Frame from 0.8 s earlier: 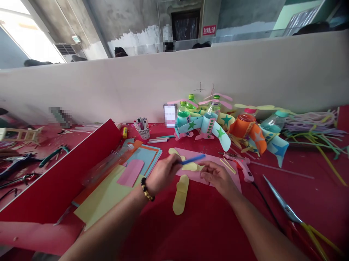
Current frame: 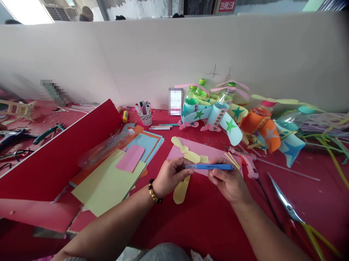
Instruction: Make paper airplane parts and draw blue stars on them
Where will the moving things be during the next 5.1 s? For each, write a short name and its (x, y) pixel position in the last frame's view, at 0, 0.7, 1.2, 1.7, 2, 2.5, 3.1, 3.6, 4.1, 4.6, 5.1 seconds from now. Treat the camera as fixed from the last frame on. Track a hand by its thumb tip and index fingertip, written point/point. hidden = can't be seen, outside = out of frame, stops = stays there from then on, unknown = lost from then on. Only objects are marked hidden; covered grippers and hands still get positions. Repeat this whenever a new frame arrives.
blue marker pen: (212, 167) (213, 168) (212, 170) (241, 162) (241, 164) (230, 164) (222, 166) (224, 168) (184, 214) (100, 229) (104, 223)
left hand: (196, 172)/(194, 170) (196, 174)/(195, 171) (197, 177)/(196, 173) (188, 167)/(185, 174) (189, 169)/(187, 174) (182, 159)/(181, 165) (181, 158)/(184, 162) (112, 185)/(118, 185) (102, 229)/(100, 220) (105, 232)/(104, 220) (104, 233)/(104, 220)
right hand: (214, 169)/(212, 163) (212, 171)/(211, 166) (210, 172)/(208, 168) (242, 157)/(240, 161) (238, 163)/(238, 162) (223, 163)/(222, 163) (215, 164)/(214, 165) (216, 164)/(216, 163) (180, 204)/(177, 202) (103, 225)/(104, 227) (106, 220)/(108, 223)

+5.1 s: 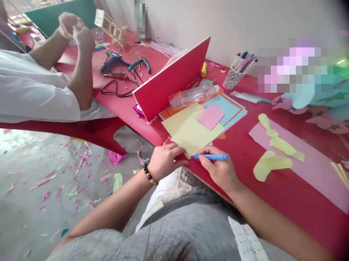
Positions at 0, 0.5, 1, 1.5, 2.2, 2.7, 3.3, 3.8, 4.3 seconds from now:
blue marker pen: (209, 157) (257, 165) outside outside (311, 164) (309, 164) outside outside (336, 185)
rounded yellow paper strip: (271, 165) (271, 165) (271, 165) (271, 165) (275, 167) (282, 172) (283, 166) (281, 165) (276, 163)
large yellow paper sheet: (192, 129) (192, 129) (192, 122) (207, 113) (199, 113) stops
small pink paper piece: (210, 117) (210, 117) (211, 112) (219, 102) (216, 102) stops
left hand: (190, 162)/(185, 153) (190, 162)/(185, 153) (193, 132)/(191, 128) (211, 116)/(206, 110) (261, 162)/(273, 168) (255, 182)/(269, 184) (260, 177)/(275, 179) (258, 176)/(272, 174) (257, 175)/(272, 172)
right hand: (200, 155)/(200, 157) (244, 159)/(241, 157) outside/(345, 176) outside/(341, 158) (286, 168)/(297, 159) (289, 166)/(298, 158) (331, 161)/(334, 157) outside (314, 175)/(309, 175)

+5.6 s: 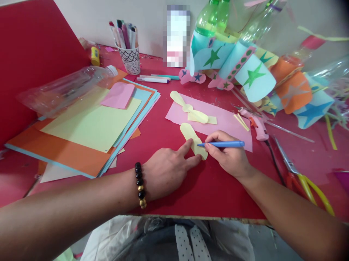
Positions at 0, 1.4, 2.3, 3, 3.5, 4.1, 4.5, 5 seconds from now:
right hand: (206, 144)/(207, 146) (206, 144)/(207, 145) (210, 147)/(210, 150) (205, 146)/(206, 149) (211, 143)/(212, 146) (208, 152)/(210, 154) (207, 150)/(209, 152) (210, 143)/(210, 146)

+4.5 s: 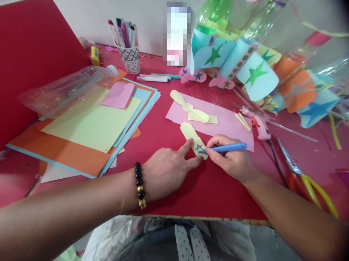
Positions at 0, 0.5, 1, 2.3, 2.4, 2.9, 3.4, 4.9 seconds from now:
left hand: (181, 165)/(201, 157) (180, 166)/(201, 158) (182, 165)/(201, 157) (181, 165)/(202, 157) (182, 165)/(202, 158) (182, 166)/(201, 158) (183, 165)/(202, 157) (202, 142)/(199, 144)
right hand: (208, 150)/(209, 152) (210, 142)/(211, 145) (205, 149)/(206, 150) (210, 148)/(213, 151) (210, 148)/(212, 151) (207, 148)/(208, 150) (204, 148)/(205, 149) (219, 140)/(213, 136)

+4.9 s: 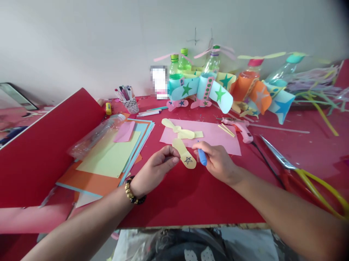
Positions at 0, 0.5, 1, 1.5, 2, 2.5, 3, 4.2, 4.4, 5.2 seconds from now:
blue marker pen: (201, 155) (203, 147) (208, 148) (213, 149) (216, 138) (212, 150) (206, 159) (203, 162) (203, 162) (208, 155)
clear marker cap: hidden (192, 160) (194, 157) (197, 158) (225, 132) (231, 146) (222, 157) (217, 161) (217, 161) (223, 154)
left hand: (179, 157)/(179, 159) (195, 161)/(196, 149) (200, 163)/(202, 147) (205, 163)/(209, 144) (182, 162)/(187, 155) (184, 186)/(192, 170) (185, 187)/(189, 168) stops
right hand: (198, 152)/(192, 150) (207, 150)/(198, 140) (209, 148)/(204, 143) (213, 150)/(209, 148) (207, 142)/(203, 140) (199, 151)/(198, 153) (192, 161)/(192, 161) (189, 164)/(188, 165) (189, 164)/(188, 164) (194, 157)/(195, 158)

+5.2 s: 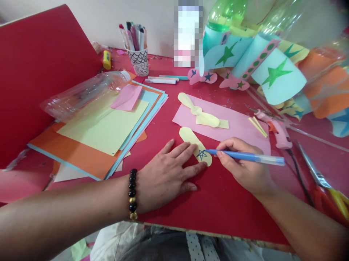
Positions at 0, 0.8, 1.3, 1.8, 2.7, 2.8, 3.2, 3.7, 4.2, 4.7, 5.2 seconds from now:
blue marker pen: (242, 156) (241, 165) (237, 159) (239, 163) (241, 161) (240, 161) (239, 162) (236, 164) (245, 160) (240, 161) (237, 159)
clear marker cap: (271, 160) (271, 167) (266, 165) (269, 167) (272, 166) (271, 166) (268, 167) (263, 169) (277, 165) (269, 166) (265, 165)
right hand: (218, 152)/(219, 153) (217, 162)/(217, 164) (214, 155)/(214, 154) (216, 161)/(215, 163) (217, 158)/(216, 157) (216, 158)/(215, 157) (215, 159)/(213, 158) (213, 161)/(211, 161) (220, 158)/(219, 157) (216, 158)/(214, 157) (215, 156)/(214, 154)

